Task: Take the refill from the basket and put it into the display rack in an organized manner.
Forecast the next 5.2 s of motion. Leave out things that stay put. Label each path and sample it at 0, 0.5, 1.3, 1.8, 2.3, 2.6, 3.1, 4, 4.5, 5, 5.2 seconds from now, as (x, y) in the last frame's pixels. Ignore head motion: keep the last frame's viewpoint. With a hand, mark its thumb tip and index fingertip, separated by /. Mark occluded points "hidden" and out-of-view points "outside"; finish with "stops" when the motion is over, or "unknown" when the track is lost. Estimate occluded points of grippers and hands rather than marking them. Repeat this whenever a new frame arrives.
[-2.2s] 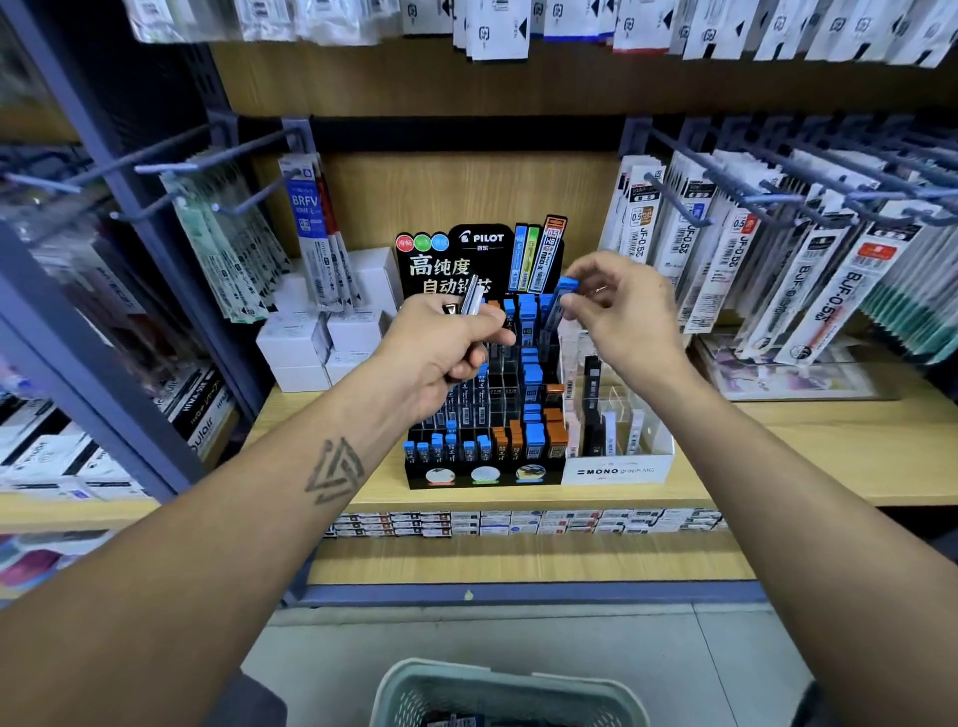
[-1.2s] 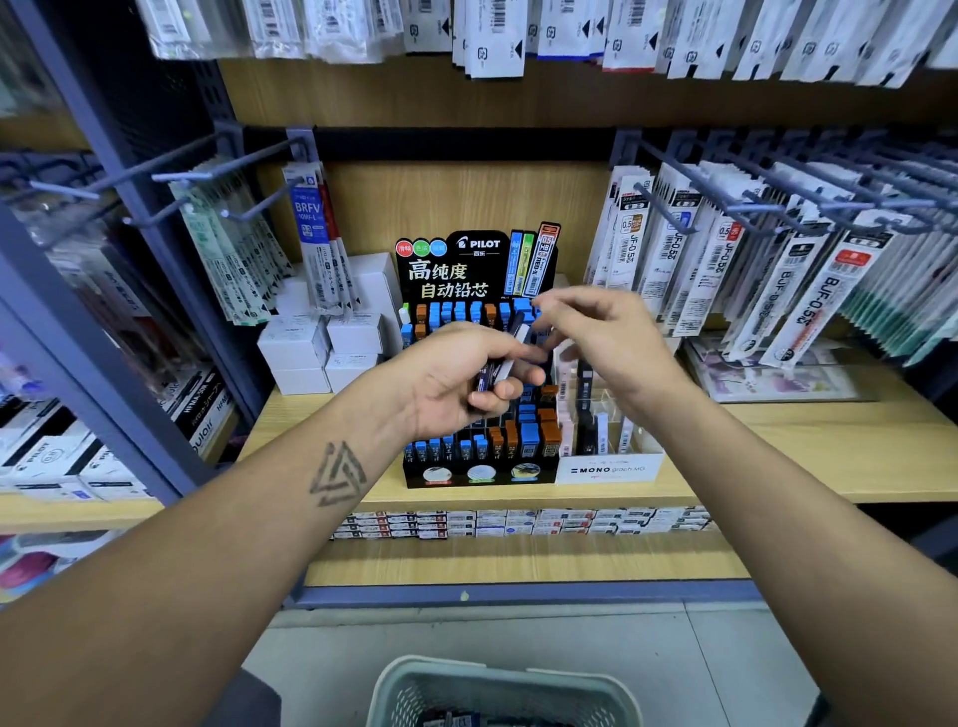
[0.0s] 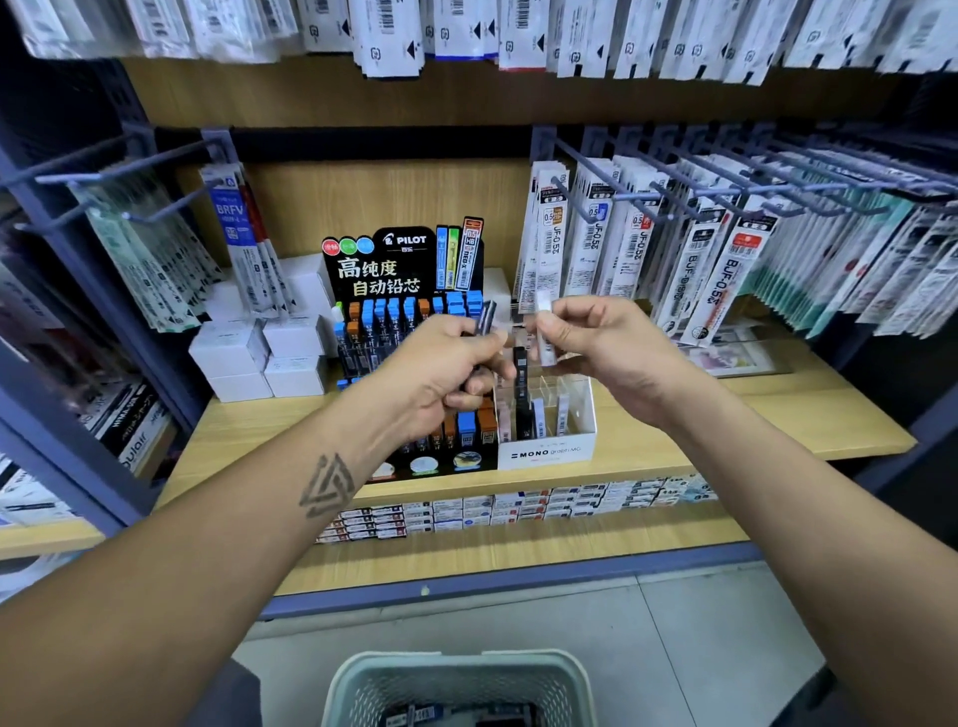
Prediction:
white translucent lead case: (545, 333) (594, 369) (566, 415) stops
black lead case: (485, 319) (494, 318) (500, 330) (505, 365) (498, 363) (479, 343) (560, 351) (520, 370) stops
black lead case: hidden hidden hidden (481, 393) (443, 348) (444, 349) (445, 349) (461, 363) (502, 363) (542, 346) (530, 353)
left hand: (502, 344)/(509, 353) (508, 343)/(517, 349) (511, 353)/(518, 364) (522, 376)/(533, 379) (477, 369)/(482, 372) (470, 340)/(468, 341) (462, 342)/(471, 338) (466, 369)/(483, 357) (488, 367)/(490, 365) (470, 347)/(468, 331) (455, 356)/(461, 345)
right hand: (537, 326)/(531, 340) (588, 363)/(586, 351) (578, 407)/(567, 403) (545, 365)/(541, 363) (515, 370)/(513, 357) (488, 365)/(475, 321) (557, 339)/(557, 318) (526, 361)/(517, 347) (509, 359)/(508, 353) (548, 343)/(544, 314) (534, 356)/(530, 329)

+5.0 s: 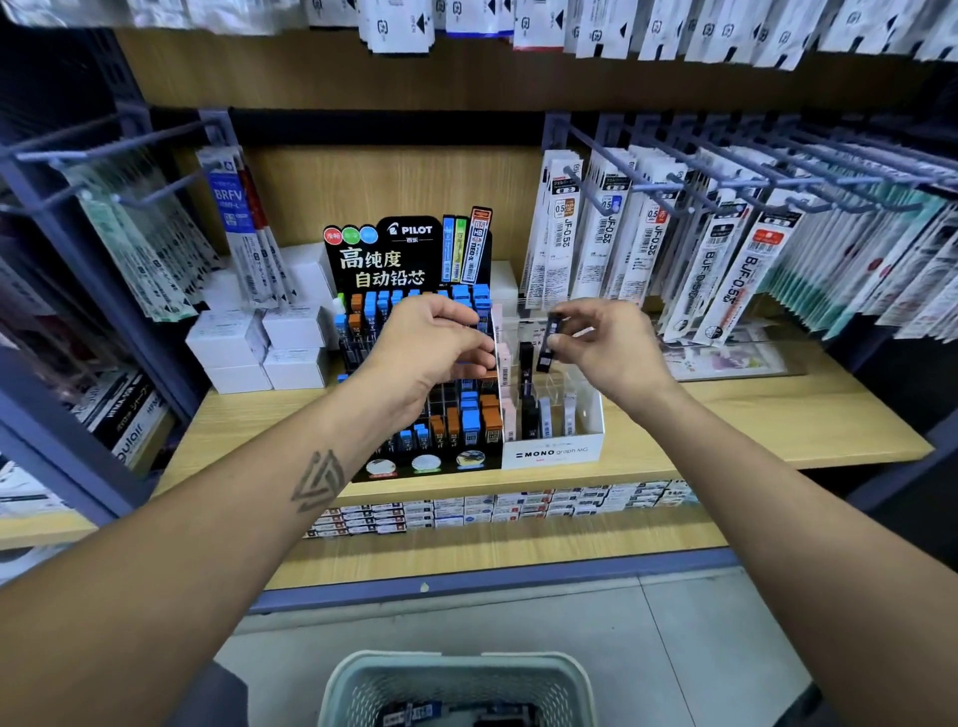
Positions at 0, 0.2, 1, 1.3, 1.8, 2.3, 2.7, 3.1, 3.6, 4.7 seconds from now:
black lead case: (548, 343) (536, 351) (530, 349) (526, 357) stops
pale pink lead case: hidden hidden hidden hidden hidden hidden hidden hidden (432, 719) (438, 698)
left hand: (474, 344)/(473, 327) (458, 352)/(465, 341) (472, 402)/(473, 405) (426, 695)/(418, 693) outside outside outside outside outside outside
right hand: (554, 341)/(551, 311) (540, 353)/(536, 325) (550, 347)/(533, 331) (486, 625)/(471, 635) outside/(499, 704) outside/(494, 716) outside/(487, 720) outside outside outside

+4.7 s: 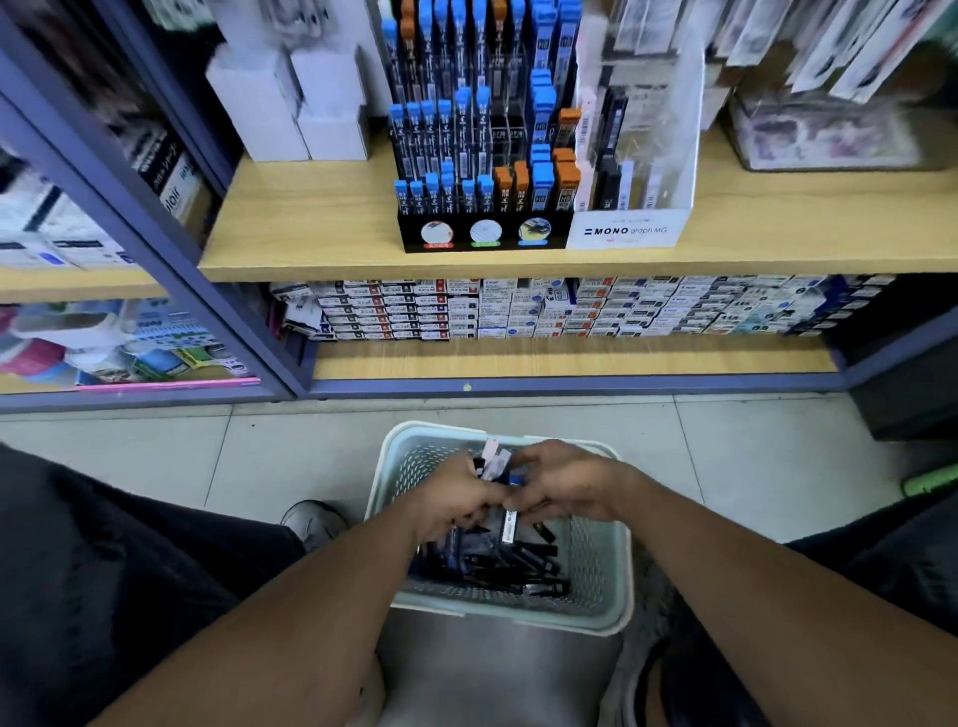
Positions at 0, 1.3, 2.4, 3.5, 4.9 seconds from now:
bunch of lead cases: (498, 480) outside outside outside outside
wide blue-capped lead case: (512, 505) outside (563, 149) (573, 47) outside
slim blue-capped lead case: hidden (477, 117) (464, 121) (452, 121) (471, 120)
pale pink lead case: (489, 453) outside outside outside outside
left hand: (516, 497)/(508, 490) outside (539, 7)/(507, 9) (529, 6)/(498, 13) outside/(516, 6)
right hand: (515, 512)/(497, 479) outside (562, 129)/(565, 120) (582, 27)/(589, 10) outside

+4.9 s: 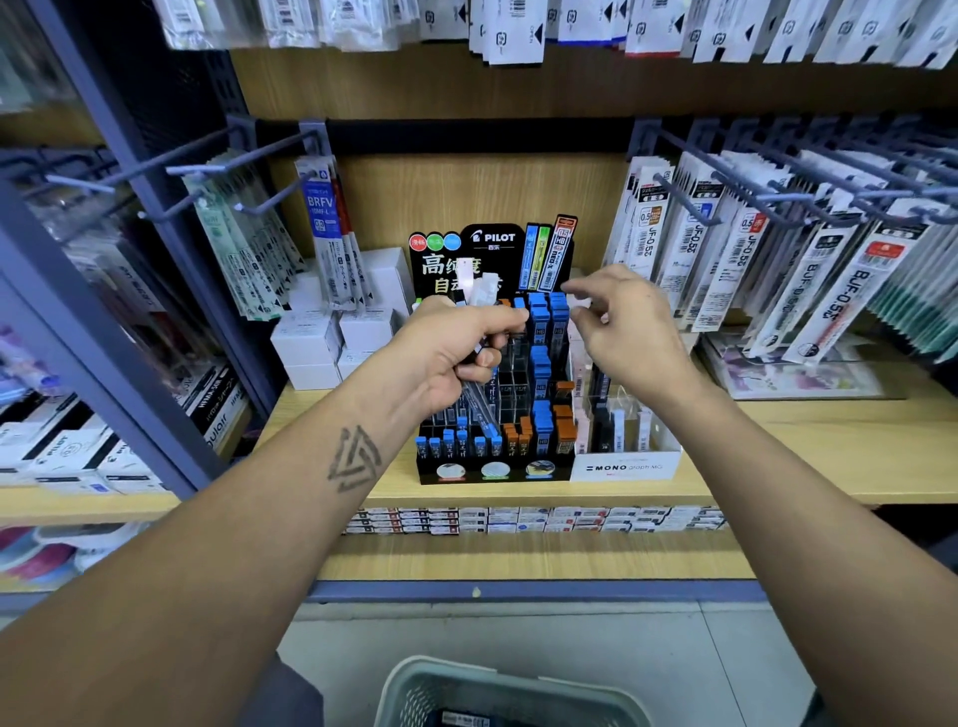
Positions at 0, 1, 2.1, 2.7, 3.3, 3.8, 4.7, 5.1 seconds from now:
bunch of lead cases: (479, 300) (451, 321) (447, 317) (398, 309) (405, 302) (401, 303) (401, 302) (393, 325)
slim blue-capped lead case: hidden (529, 336) (499, 352) (502, 359) (489, 372) (483, 397) stops
slim blue-capped lead case: (481, 409) (498, 353) (484, 355) (449, 352) (455, 344) stops
pale pink lead case: (465, 277) (431, 289) (423, 285) (377, 276) (383, 270) (382, 272) (379, 277) (386, 286)
left hand: (523, 322)/(515, 334) (495, 326)/(491, 342) (472, 353)/(468, 355) (427, 344)/(421, 347) (432, 339)/(423, 339) (430, 341)/(419, 343) (442, 331)/(430, 333) (426, 337)/(412, 336)
right hand: (574, 308)/(560, 289) (535, 367)/(530, 376) (503, 367)/(499, 361) (510, 347)/(500, 319) (492, 352)/(497, 340) (481, 359)/(483, 348) (480, 342)/(476, 330) (486, 358)/(480, 335)

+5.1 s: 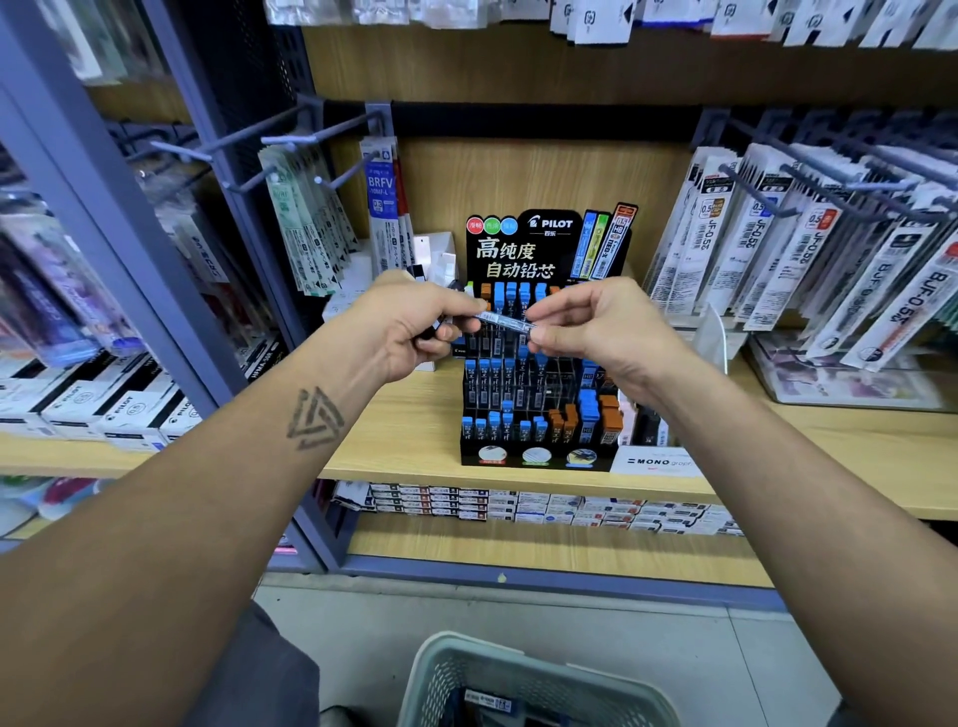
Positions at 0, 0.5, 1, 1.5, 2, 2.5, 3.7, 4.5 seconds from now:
bunch of lead cases: (449, 303) (461, 312) (449, 307) (419, 307) (420, 306) (437, 316) (465, 312) (615, 308)
slim blue-capped lead case: (506, 322) (515, 335) (517, 362) (473, 387) (468, 389) (468, 401) (468, 389) hidden
black lead case: hidden (435, 349) (426, 345) (399, 347) (401, 347) (413, 357) (511, 355) (725, 350)
pale pink lead case: (445, 264) (453, 277) (441, 276) (411, 272) (411, 272) (427, 286) (457, 284) (604, 273)
left hand: (480, 316)/(467, 315) (488, 349)/(477, 349) (472, 352)/(466, 346) (445, 348)/(439, 338) (448, 353)/(435, 348) (463, 360)/(450, 354) (505, 339)/(489, 344) (659, 324)/(652, 340)
right hand: (539, 340)/(534, 318) (545, 324)/(543, 309) (547, 342)/(540, 326) (472, 380)/(465, 373) (468, 384)/(457, 378) (466, 406)/(456, 406) (536, 370)/(536, 356) (732, 347)/(724, 321)

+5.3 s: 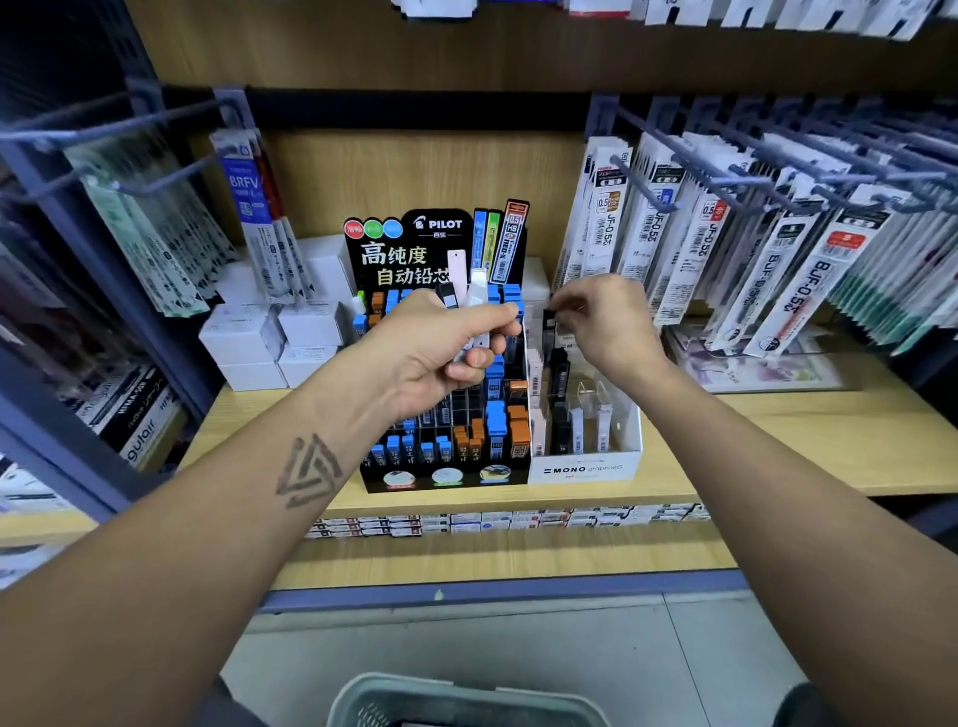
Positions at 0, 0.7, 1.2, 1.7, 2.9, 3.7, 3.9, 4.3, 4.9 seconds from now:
bunch of lead cases: (474, 304) (487, 366) (469, 392) (452, 316) (448, 285) (614, 598) (615, 622) (611, 616) (527, 527)
pale pink lead case: (458, 274) (485, 314) (508, 315) (520, 320) hidden outside outside (644, 710) (589, 560)
left hand: (515, 318)/(512, 338) (528, 377)/(527, 381) (512, 385)/(512, 402) (503, 322)/(503, 355) (496, 306)/(493, 329) (637, 646)/(621, 656) (636, 658)/(622, 672) (629, 649)/(615, 661) (577, 511)/(538, 521)
right hand: (558, 316)/(547, 302) (496, 320)/(491, 320) (522, 304)/(517, 301) (528, 341)/(534, 319) (604, 316)/(595, 311) (669, 687)/(687, 696) outside (632, 726)/(636, 708) (592, 577)/(564, 522)

